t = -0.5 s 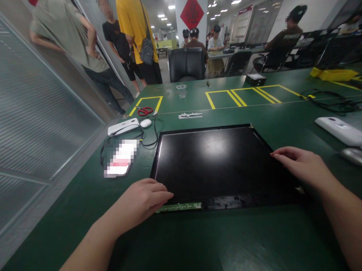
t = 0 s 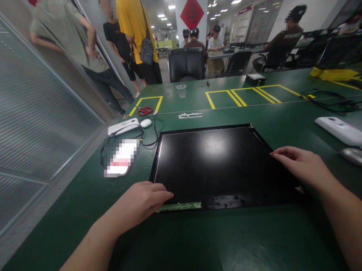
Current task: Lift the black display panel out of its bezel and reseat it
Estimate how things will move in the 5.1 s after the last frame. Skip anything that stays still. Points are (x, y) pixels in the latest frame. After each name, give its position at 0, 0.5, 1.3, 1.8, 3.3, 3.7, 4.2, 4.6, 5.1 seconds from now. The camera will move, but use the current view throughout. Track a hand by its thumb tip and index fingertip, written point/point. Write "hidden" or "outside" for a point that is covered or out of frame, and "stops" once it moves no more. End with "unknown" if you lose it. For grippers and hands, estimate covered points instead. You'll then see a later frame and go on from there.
left hand: (163, 198)/(174, 200) (164, 189)/(172, 185) (147, 181)/(164, 169) (148, 182)/(164, 170) (153, 173)/(159, 166) (153, 165)/(158, 157) (151, 167)/(152, 155) (154, 165)/(152, 156) (159, 163)/(154, 155)

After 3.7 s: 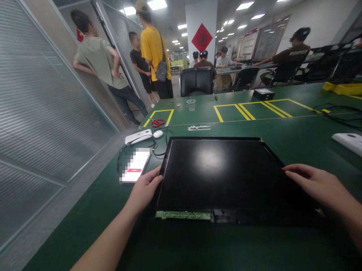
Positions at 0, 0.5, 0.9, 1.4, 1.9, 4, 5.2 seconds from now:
black display panel: (226, 172) (225, 172) (225, 171) (225, 170) (224, 169) (261, 158) (333, 147)
left hand: (164, 174)/(169, 167) (162, 176)/(163, 164) (165, 174)/(163, 165) (170, 172)/(165, 164) (170, 172)/(171, 166) (172, 177)/(176, 171) (175, 191)/(181, 182)

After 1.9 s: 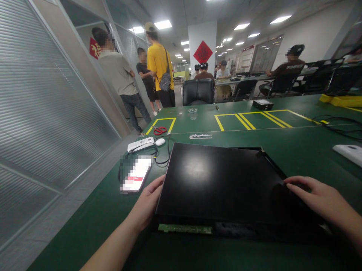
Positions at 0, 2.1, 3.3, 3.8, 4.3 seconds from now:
black display panel: (226, 179) (262, 169) (334, 159) (326, 157) hidden
left hand: (172, 182)/(173, 175) (174, 187)/(177, 181) (176, 201)/(182, 192) (177, 201)/(183, 193) (176, 199)/(181, 190)

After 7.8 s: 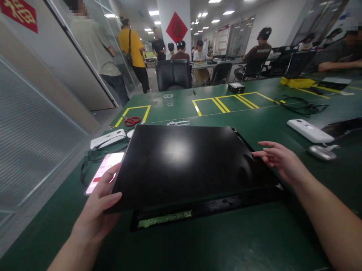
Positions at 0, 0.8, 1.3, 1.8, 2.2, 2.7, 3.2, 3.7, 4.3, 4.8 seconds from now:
black display panel: (191, 160) (195, 163) (196, 163) (197, 164) (197, 164) (198, 164) (198, 164) (200, 164) stops
left hand: (128, 190)/(125, 165) (137, 190)/(132, 168) (140, 189)/(135, 168) (142, 189)/(137, 168) (142, 189)/(137, 168) (143, 193)/(139, 168) (144, 188)/(139, 167) (149, 193)/(144, 168) (151, 189)/(145, 169) (151, 187)/(146, 171)
right hand: (261, 150)/(259, 144) (260, 148)/(259, 147) (260, 149)/(260, 148) (260, 149)/(260, 149) (260, 149)/(261, 149) (260, 150)/(261, 149) (258, 152)/(259, 150) (256, 154)/(258, 152) (256, 155)/(257, 153) (256, 156)/(256, 155)

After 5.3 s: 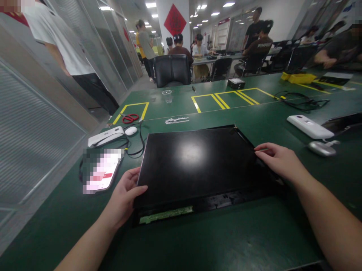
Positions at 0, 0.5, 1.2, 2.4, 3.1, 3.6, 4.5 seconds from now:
left hand: (152, 186)/(144, 170) (152, 182)/(145, 170) (153, 184)/(145, 169) (154, 181)/(147, 162) (152, 179)/(147, 162) (150, 176)/(148, 163) (150, 180)/(149, 170)

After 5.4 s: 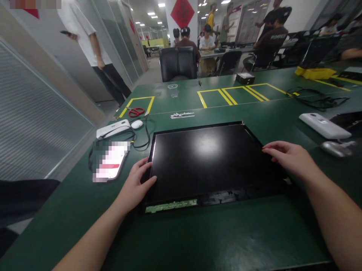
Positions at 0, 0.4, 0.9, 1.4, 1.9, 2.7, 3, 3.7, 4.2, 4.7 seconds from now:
left hand: (157, 175)/(156, 165) (156, 174)/(156, 164) (159, 193)/(165, 175) (152, 196)/(163, 183) (150, 197)/(164, 184) (151, 196)/(165, 185) (152, 196)/(164, 183) (156, 198)/(164, 182) (159, 190)/(162, 176) (157, 184)/(160, 173)

